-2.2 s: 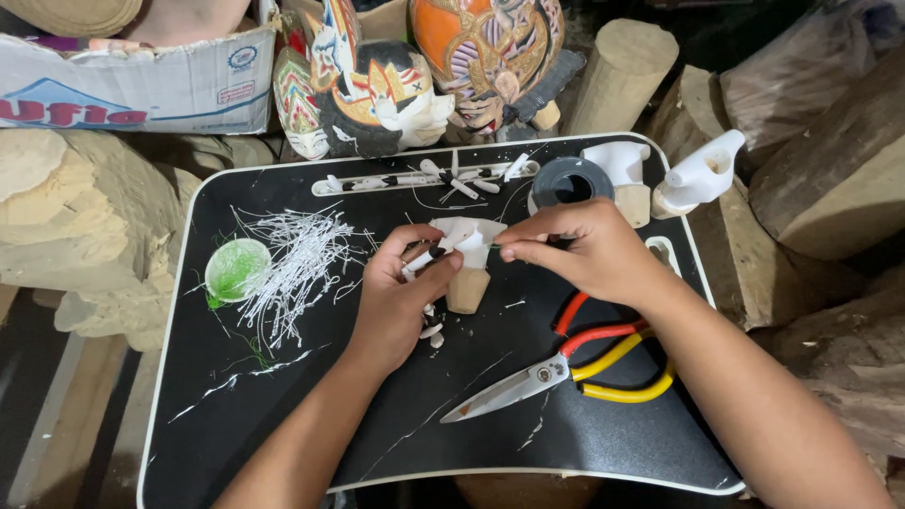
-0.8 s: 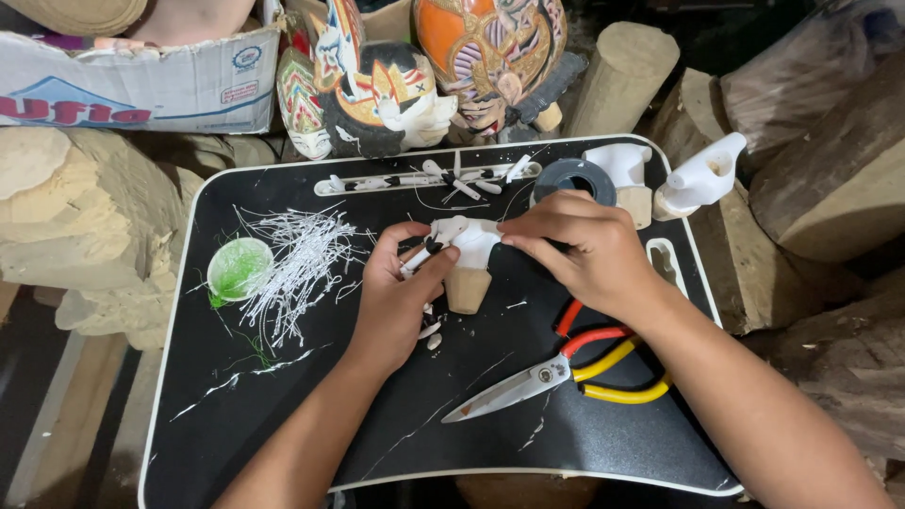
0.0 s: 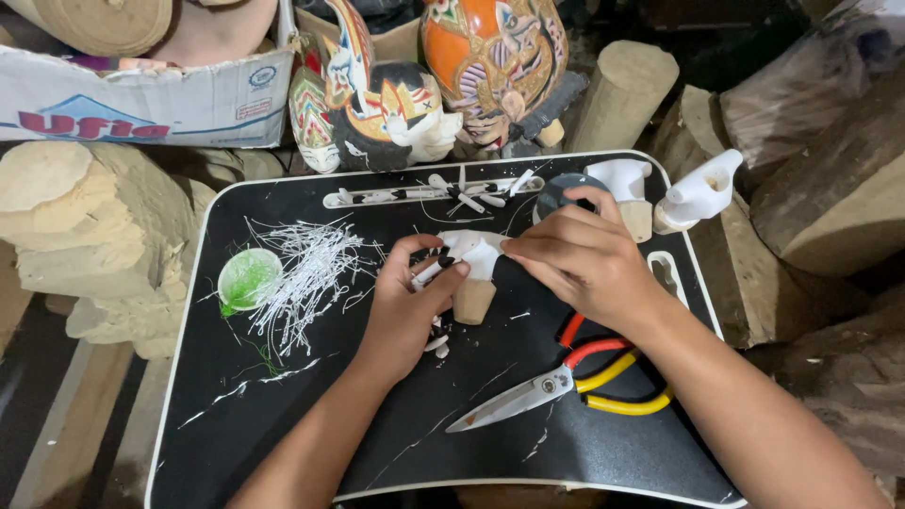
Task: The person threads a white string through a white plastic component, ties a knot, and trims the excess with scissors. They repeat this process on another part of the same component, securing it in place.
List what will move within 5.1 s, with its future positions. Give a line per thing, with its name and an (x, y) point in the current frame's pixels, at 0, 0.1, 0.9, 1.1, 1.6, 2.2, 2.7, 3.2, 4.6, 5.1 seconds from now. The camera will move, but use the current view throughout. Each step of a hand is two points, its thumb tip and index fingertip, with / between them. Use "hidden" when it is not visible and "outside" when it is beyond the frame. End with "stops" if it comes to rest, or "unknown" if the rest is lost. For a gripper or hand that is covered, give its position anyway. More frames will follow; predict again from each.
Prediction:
white and black jointed puppet arm: (443, 263) (443, 264) (453, 267) (451, 266) (453, 266) (452, 268) (444, 266) (456, 273) (466, 277) (458, 275)
thin green thread: (505, 243) (503, 244) (506, 239) (506, 240) (500, 242) (506, 245) (501, 262) (492, 272) hidden hidden
left hand: (466, 268)/(445, 242) (468, 267)/(448, 243) (475, 272)/(458, 250) (472, 269)/(454, 248) (476, 273)/(458, 251) (471, 272)/(456, 251) (466, 274)/(452, 239) (483, 294)/(461, 242) (473, 286)/(472, 260) (479, 290)/(475, 255)
right hand: (511, 246)/(506, 248) (511, 244)/(505, 250) (511, 246)/(508, 247) (513, 245)/(510, 247) (508, 251)/(503, 251) (512, 248)/(510, 251) (511, 264)/(507, 263) (507, 267)/(504, 275) (507, 284)/(488, 287) (506, 274)/(497, 281)

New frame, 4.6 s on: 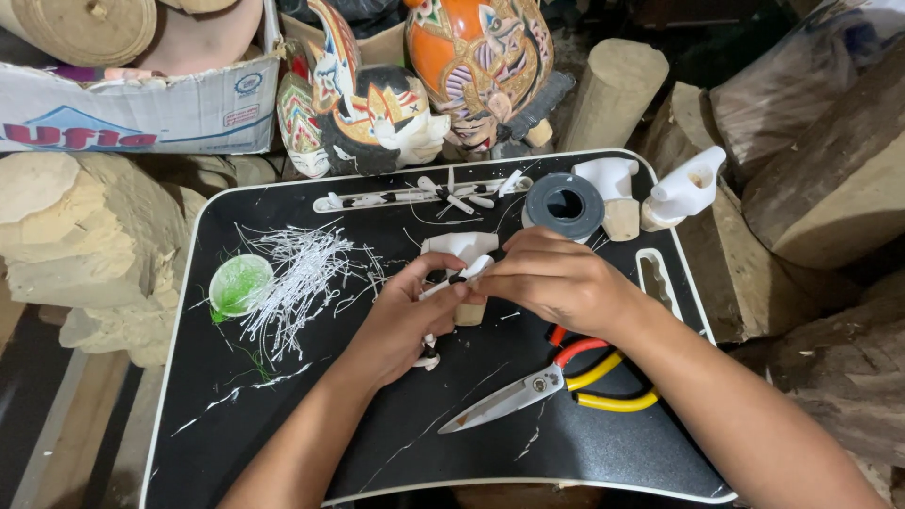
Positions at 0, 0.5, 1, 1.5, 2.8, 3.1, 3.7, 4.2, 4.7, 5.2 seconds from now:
white and black jointed puppet arm: (455, 280) (449, 278) (465, 276) (447, 285) (447, 277) (453, 284) (453, 289) (451, 286) (444, 279) (441, 261)
thin green thread: hidden hidden hidden hidden hidden hidden (504, 291) (486, 299) (483, 301) (487, 284)
left hand: (464, 288)/(463, 263) (470, 292)/(466, 257) (457, 286)/(474, 268) (470, 295)/(477, 283) (479, 305)/(477, 280) (487, 314)/(483, 284) (479, 297)/(483, 297) (476, 299)/(480, 298) (480, 309)/(478, 289) (435, 275)/(458, 256)
right hand: (493, 286)/(475, 290) (493, 276)/(484, 283) (483, 282)/(483, 279) (490, 287)/(490, 287) (478, 308)/(484, 301) (489, 305)/(489, 305) (493, 292)/(498, 293) (487, 301)/(493, 297) (486, 305)/(489, 298) (491, 287)/(496, 285)

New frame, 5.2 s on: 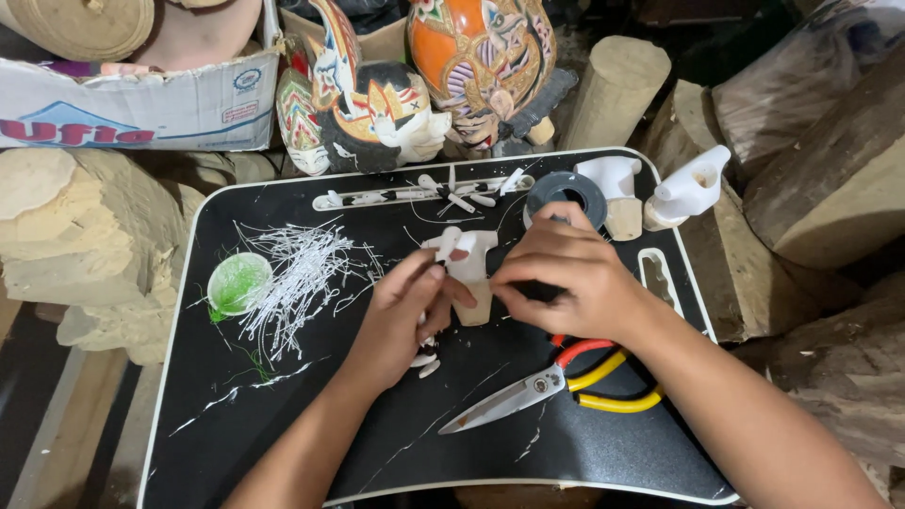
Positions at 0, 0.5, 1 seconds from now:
white and black jointed puppet arm: (441, 257) (446, 282) (459, 291)
left hand: (435, 271)/(458, 252) (455, 295)/(469, 267) (466, 301)/(484, 278)

